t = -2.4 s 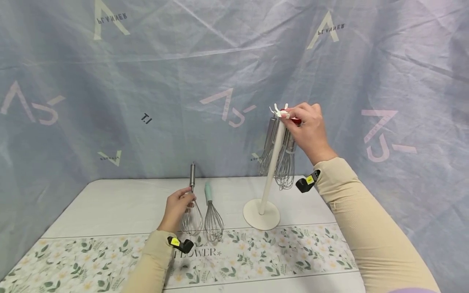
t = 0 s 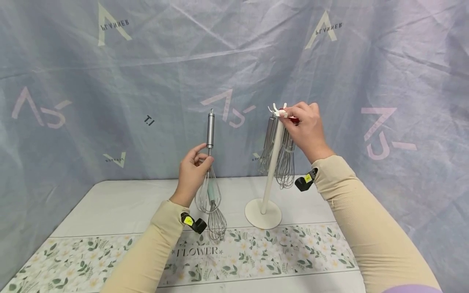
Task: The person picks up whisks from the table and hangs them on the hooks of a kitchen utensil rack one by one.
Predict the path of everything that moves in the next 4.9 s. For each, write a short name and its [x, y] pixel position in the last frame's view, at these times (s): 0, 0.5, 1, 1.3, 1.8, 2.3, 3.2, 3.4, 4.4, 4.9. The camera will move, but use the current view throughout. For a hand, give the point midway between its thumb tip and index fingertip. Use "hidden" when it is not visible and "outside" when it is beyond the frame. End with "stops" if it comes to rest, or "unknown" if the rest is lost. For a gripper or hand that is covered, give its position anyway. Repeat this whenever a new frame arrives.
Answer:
steel-handled whisk: [210, 160] [219, 155] [233, 155] [239, 157] [244, 159] [249, 161] [259, 165] [262, 164] [268, 164] [268, 164]
left hand: [210, 150] [221, 147] [235, 149] [240, 150] [246, 153] [249, 155] [257, 168] [259, 172] [263, 184] [263, 186]

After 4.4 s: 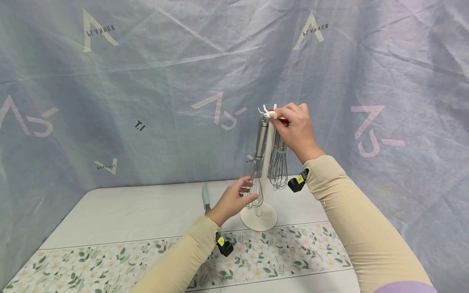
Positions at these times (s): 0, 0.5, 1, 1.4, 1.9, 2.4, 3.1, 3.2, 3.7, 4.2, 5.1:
left hand: [256, 185] [255, 188] [249, 193] [231, 193] [206, 199] [204, 210] [209, 210] [209, 209] [207, 208] [205, 204] [204, 205]

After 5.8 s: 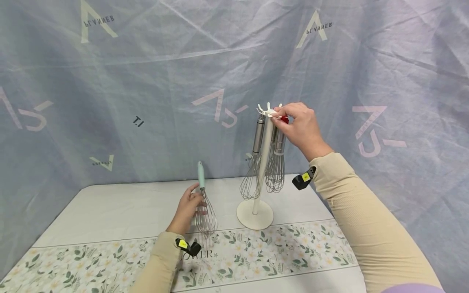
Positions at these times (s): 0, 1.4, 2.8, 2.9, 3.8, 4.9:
mint-handled whisk: [203, 197] [206, 177] [221, 150] [223, 150] [234, 148] [254, 163]
left hand: [200, 189] [206, 163] [225, 139] [227, 140] [238, 143] [255, 165]

